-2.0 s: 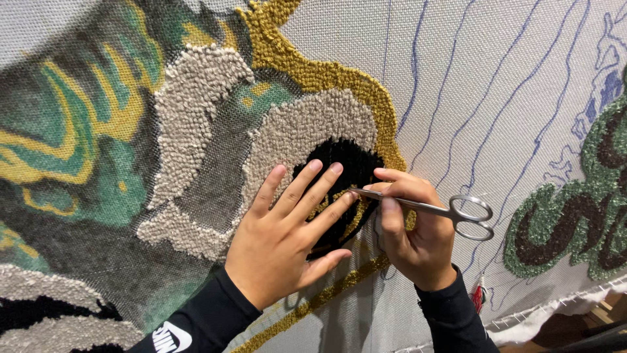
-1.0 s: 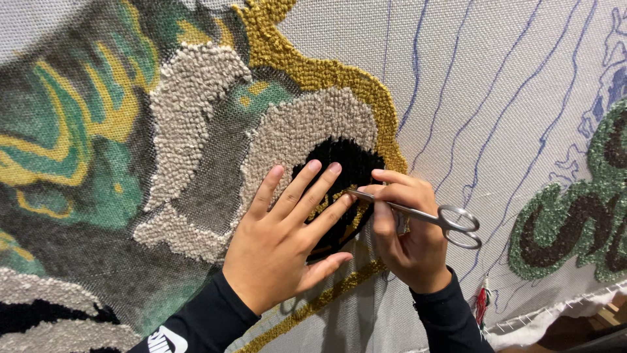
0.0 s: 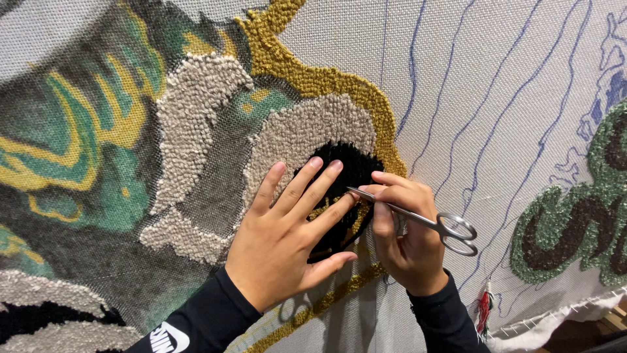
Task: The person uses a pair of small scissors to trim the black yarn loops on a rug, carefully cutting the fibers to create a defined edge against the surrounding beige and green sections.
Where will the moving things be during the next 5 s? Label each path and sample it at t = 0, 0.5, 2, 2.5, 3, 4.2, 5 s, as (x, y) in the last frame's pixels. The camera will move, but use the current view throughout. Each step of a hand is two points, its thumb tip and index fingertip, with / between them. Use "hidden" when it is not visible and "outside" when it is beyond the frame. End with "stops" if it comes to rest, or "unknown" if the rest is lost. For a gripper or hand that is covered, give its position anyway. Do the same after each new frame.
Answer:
small silver scissors: (416, 217) (429, 215) (420, 217) (401, 207) (412, 209) (419, 208) (403, 205)
right hand: (379, 204)/(380, 194) (393, 201)/(394, 189) (380, 204)/(381, 192) (364, 199)/(362, 185) (372, 197)/(373, 186) (380, 196)/(379, 184) (366, 195)/(364, 186)

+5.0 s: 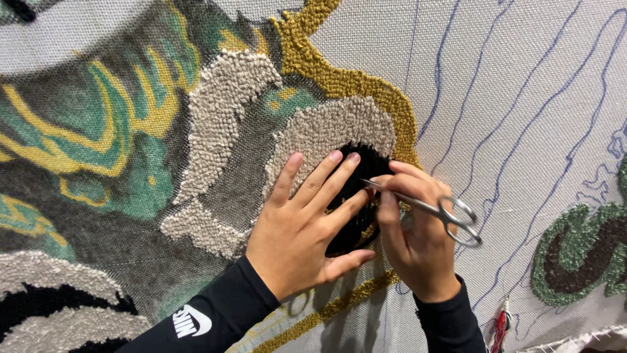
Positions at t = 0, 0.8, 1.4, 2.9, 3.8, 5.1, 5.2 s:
small silver scissors: (423, 206) (418, 210) (428, 211) (440, 215) (428, 216) (449, 218) (446, 217)
right hand: (387, 195)/(385, 186) (383, 197)/(380, 186) (390, 196)/(391, 188) (404, 199)/(404, 191) (394, 201)/(393, 194) (412, 201)/(413, 193) (409, 199)/(410, 192)

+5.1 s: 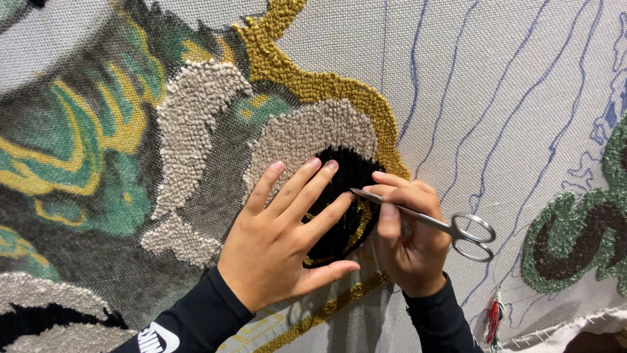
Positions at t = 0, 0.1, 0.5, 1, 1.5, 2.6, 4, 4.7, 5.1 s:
small silver scissors: (425, 219) (422, 218) (423, 220) (423, 215) (420, 219) (430, 220) (414, 215) (403, 215) (419, 218)
right hand: (388, 202)/(388, 194) (385, 201)/(386, 194) (388, 201)/(389, 193) (387, 197)/(387, 190) (385, 202)/(385, 193) (391, 200)/(393, 190) (378, 200)/(376, 193) (370, 199)/(370, 190) (384, 199)/(386, 190)

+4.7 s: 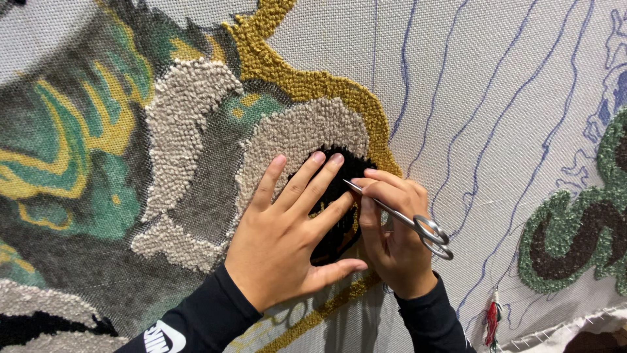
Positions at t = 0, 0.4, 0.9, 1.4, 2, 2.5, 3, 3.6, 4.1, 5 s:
small silver scissors: (400, 216) (416, 218) (415, 216) (426, 219) (426, 217) (422, 219) (402, 213) (424, 217) (404, 207) (407, 193)
right hand: (367, 200)/(367, 190) (380, 200)/(382, 190) (379, 197)/(380, 189) (387, 198)/(390, 186) (390, 198)/(390, 187) (384, 198)/(387, 188) (367, 198)/(367, 186) (387, 197)/(389, 186) (365, 192)/(367, 178) (368, 180)/(367, 171)

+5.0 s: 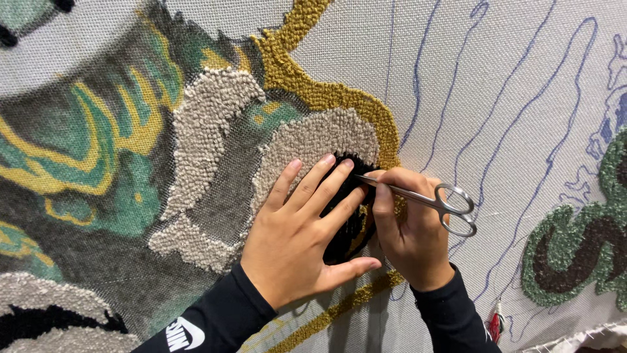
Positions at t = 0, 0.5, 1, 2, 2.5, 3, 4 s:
small silver scissors: (417, 197) (432, 203) (415, 203) (428, 208) (401, 203) (416, 205) (415, 205)
right hand: (381, 185)/(381, 177) (395, 193)/(398, 181) (378, 191)/(378, 181) (390, 195)/(393, 185) (364, 188)/(364, 179) (379, 190)/(379, 185) (380, 192)/(383, 182)

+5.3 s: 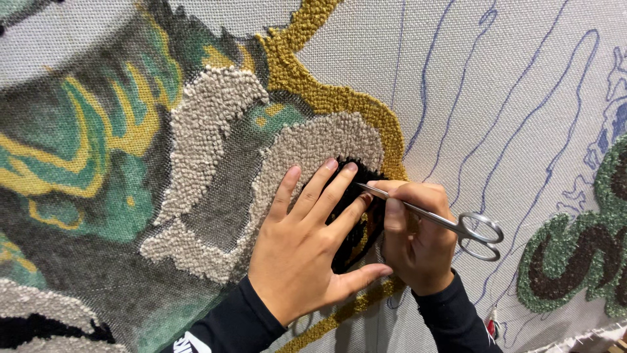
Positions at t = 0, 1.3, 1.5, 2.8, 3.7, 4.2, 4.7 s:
small silver scissors: (432, 216) (430, 215) (428, 210) (510, 230) (473, 197) (456, 196) (428, 189)
left hand: (391, 271)/(362, 191) (391, 272)/(362, 192) (391, 271)/(358, 196) (369, 253)/(343, 189) (402, 239)/(378, 187) (393, 242)/(368, 182) (389, 242)/(361, 182)
right hand: (394, 199)/(395, 192) (393, 198)/(395, 192) (391, 193)/(391, 187) (467, 218)/(467, 204) (427, 195)/(426, 174) (412, 190)/(413, 173) (386, 184)/(383, 168)

